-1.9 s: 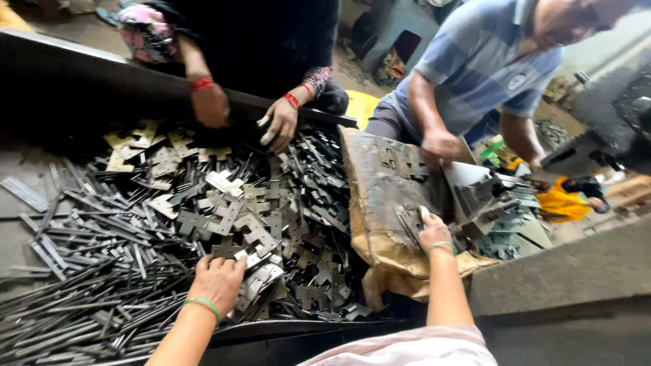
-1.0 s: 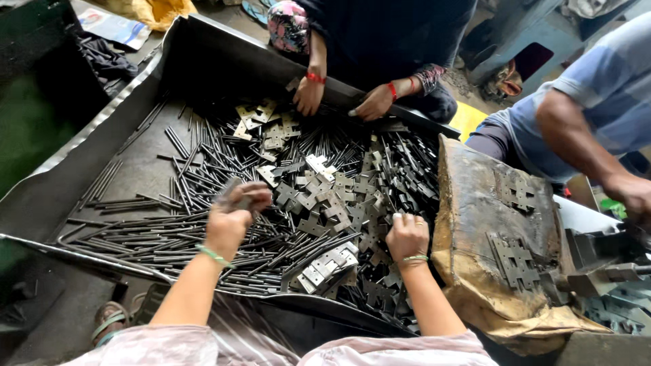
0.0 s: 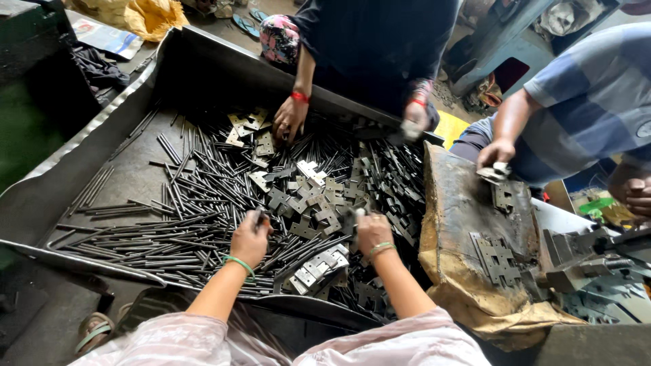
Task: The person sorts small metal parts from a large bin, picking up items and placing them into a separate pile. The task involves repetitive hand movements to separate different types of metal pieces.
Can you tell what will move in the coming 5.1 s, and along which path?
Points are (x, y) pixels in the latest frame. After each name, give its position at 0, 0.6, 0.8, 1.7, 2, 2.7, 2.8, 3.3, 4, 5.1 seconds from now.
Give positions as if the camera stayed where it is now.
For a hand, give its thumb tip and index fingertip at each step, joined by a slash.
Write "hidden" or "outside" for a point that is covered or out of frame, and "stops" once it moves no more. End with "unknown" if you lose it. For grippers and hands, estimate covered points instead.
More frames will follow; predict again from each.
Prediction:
notched steel hinge leaf: (257, 219) (298, 262) (362, 242) (494, 237) (492, 256) (492, 256) (492, 256) (492, 256) (492, 256) hidden
notched steel hinge leaf: hidden hidden hidden (312, 184) (229, 188) (269, 257) (269, 254) (266, 245) (372, 238) (497, 254)
notched steel hinge leaf: hidden hidden hidden hidden hidden (332, 215) (359, 217) (359, 245) (375, 242) (498, 253)
left hand: (263, 221)/(265, 220) (290, 235)/(314, 246) (337, 240)/(339, 239) (271, 200)/(270, 192) (246, 217)/(247, 183) (264, 264)/(265, 258) (260, 260)/(263, 252) (280, 234)/(285, 238) (314, 273)/(316, 258) (296, 285)/(296, 247)
right hand: (366, 224)/(363, 217) (316, 278)/(305, 246) (370, 254)/(367, 233) (494, 220)/(494, 212) (338, 235)/(332, 218) (330, 222)/(326, 213) (366, 219)/(363, 206) (369, 263)/(366, 243) (387, 249)/(387, 230) (369, 287)/(358, 278)

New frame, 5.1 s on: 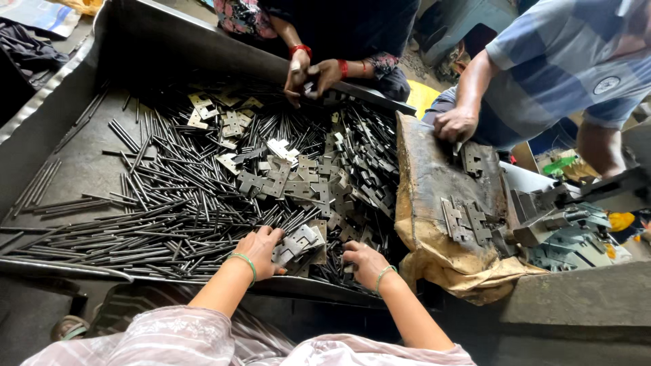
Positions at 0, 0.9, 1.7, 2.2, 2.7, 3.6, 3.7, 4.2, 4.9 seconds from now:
notched steel hinge leaf: hidden hidden (318, 243) (268, 238) (275, 232) (362, 265) (402, 288) (497, 216) (497, 217)
dark steel hinge leaf: hidden hidden (373, 246) (359, 239) (374, 262) (371, 282) (406, 294) (500, 218) (505, 221)
left hand: (282, 273)/(280, 235) (282, 269)/(267, 239) (302, 240)/(303, 233) (238, 197)/(251, 191) (270, 239)/(263, 231) (336, 250)/(332, 241) (344, 248)/(337, 230) (345, 308)/(352, 286) (314, 301)/(311, 276)
right hand: (356, 267)/(345, 259) (349, 263)/(347, 245) (370, 256)/(373, 232) (349, 258)/(344, 241) (368, 265)/(365, 248) (356, 269)/(351, 241) (391, 272)/(376, 250) (474, 213)/(480, 202) (312, 235)/(320, 220)

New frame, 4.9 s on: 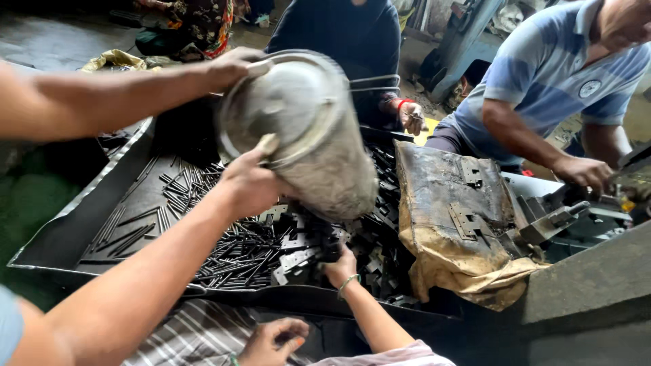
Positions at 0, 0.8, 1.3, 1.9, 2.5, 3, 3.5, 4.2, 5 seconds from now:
dark steel hinge leaf: hidden hidden hidden hidden hidden hidden (337, 254) (309, 255) (285, 253)
notched steel hinge leaf: hidden hidden hidden hidden hidden (243, 283) (244, 287) (244, 277) (241, 262)
left hand: (311, 317)/(309, 294) (286, 140)/(304, 172) (325, 116)/(350, 143) (34, 168)/(132, 168) (148, 335)/(150, 318) (243, 281)/(226, 265) (244, 289)/(230, 259) (246, 280)/(240, 274) (252, 267)/(260, 249)
right hand: (316, 265)/(323, 250) (306, 279)/(302, 266) (308, 280)/(304, 264) (310, 281)/(307, 264) (342, 261)/(348, 244) (343, 260)/(342, 244) (349, 266)/(343, 254) (330, 266)/(322, 256) (296, 277)/(295, 258)

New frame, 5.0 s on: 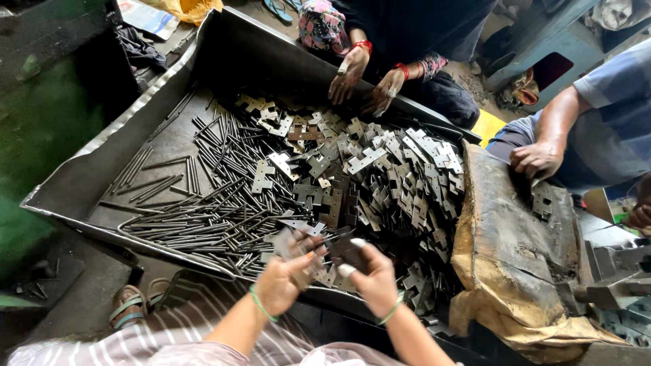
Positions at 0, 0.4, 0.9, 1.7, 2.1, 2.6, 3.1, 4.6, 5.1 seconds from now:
dark steel hinge leaf: (346, 250) (371, 250) (514, 257) (509, 256) hidden hidden hidden hidden hidden
notched steel hinge leaf: (293, 247) (367, 244) (422, 248) (504, 253) hidden hidden hidden hidden hidden
notched steel hinge leaf: hidden hidden hidden (186, 217) (277, 242) (293, 234) (320, 249) (528, 264) hidden
dark steel hinge leaf: hidden hidden hidden hidden (367, 239) (400, 249) (328, 258) (533, 266) hidden
dark steel hinge leaf: hidden hidden hidden hidden hidden hidden hidden (379, 284) (395, 238)
left hand: (303, 253)/(311, 233) (320, 269)/(310, 247) (282, 274)/(277, 238) (205, 224)/(201, 194) (270, 243)/(271, 239) (286, 241)/(293, 233) (328, 250)/(328, 239) (275, 235)/(273, 232) (278, 231)/(280, 228)
right hand: (342, 269)/(343, 248) (382, 264)/(379, 242) (504, 253)/(512, 238) (324, 223)/(308, 216) (387, 245)/(365, 229) (401, 261)/(395, 235) (336, 280)/(329, 252) (396, 277)/(394, 264) (406, 254)/(403, 238)

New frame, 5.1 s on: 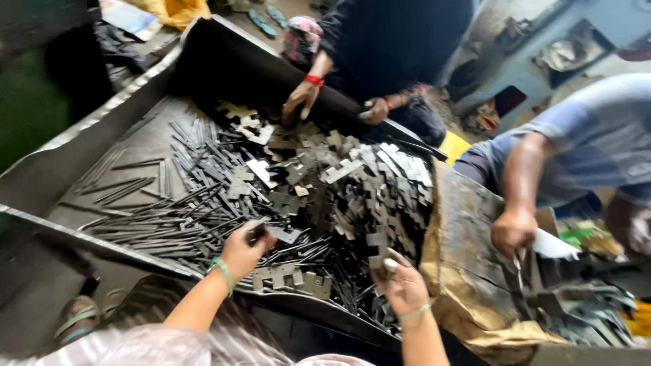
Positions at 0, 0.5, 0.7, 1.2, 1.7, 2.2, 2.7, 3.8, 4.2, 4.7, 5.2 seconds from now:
notched steel hinge leaf: (256, 234) (298, 284) (310, 294) (418, 249) (495, 281) (495, 281) hidden hidden hidden hidden hidden
dark steel hinge leaf: (378, 250) (337, 282) (325, 286) (421, 252) (500, 283) (500, 283) hidden hidden hidden hidden hidden
notched steel hinge leaf: hidden hidden hidden hidden hidden (215, 201) (257, 245) (296, 276) (396, 255) (496, 292) (496, 280)
dark steel hinge leaf: hidden hidden hidden hidden hidden (340, 235) (366, 306) (316, 278) (397, 261) (501, 297) (502, 282)
left hand: (265, 237)/(267, 234) (303, 263)/(319, 266) (295, 260)/(324, 270) (293, 269)/(278, 255) (285, 281)/(291, 268) (240, 228)/(247, 202) (244, 245)/(243, 247) (289, 261)/(305, 258) (312, 263)/(302, 229) (305, 246)/(304, 243) (285, 234)/(285, 196)
right hand: (387, 266)/(385, 250) (350, 288)/(342, 276) (334, 292)/(325, 288) (427, 262)/(424, 244) (425, 254)/(428, 244) (375, 259)/(366, 243) (378, 311)/(375, 298) (319, 293)/(316, 266) (396, 269)/(390, 249) (456, 273)/(456, 260) (376, 287)/(378, 283)

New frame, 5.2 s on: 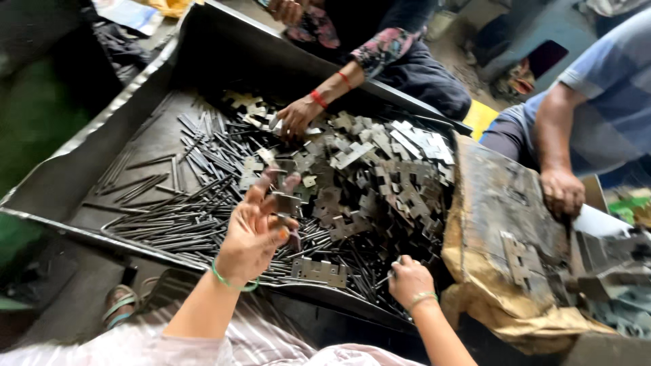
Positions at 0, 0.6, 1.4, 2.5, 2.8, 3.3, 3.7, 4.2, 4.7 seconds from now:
notched steel hinge leaf: (285, 206) (286, 232) (381, 244) (516, 258) stops
dark steel hinge leaf: hidden (380, 278) (385, 251) (527, 260) stops
shiny steel hinge leaf: hidden hidden hidden (324, 236) (227, 214) (217, 235) (270, 256) (281, 269) (426, 233)
dark steel hinge leaf: hidden hidden hidden hidden hidden hidden (383, 251) (341, 255) (428, 239)
left hand: (282, 229)/(279, 189) (275, 238)/(274, 232) (340, 271)/(338, 258) (311, 244)/(309, 231) (234, 206)/(242, 190) (226, 212)/(228, 211) (281, 237)/(289, 232) (290, 254)/(298, 244) (305, 254)/(299, 234)
right hand: (391, 272)/(394, 267) (398, 273)/(402, 249) (391, 256)/(387, 239) (434, 215)/(441, 206) (361, 250)/(368, 227) (358, 262)/(362, 239) (375, 267)/(375, 247) (337, 265)/(333, 251) (435, 244)/(427, 227)

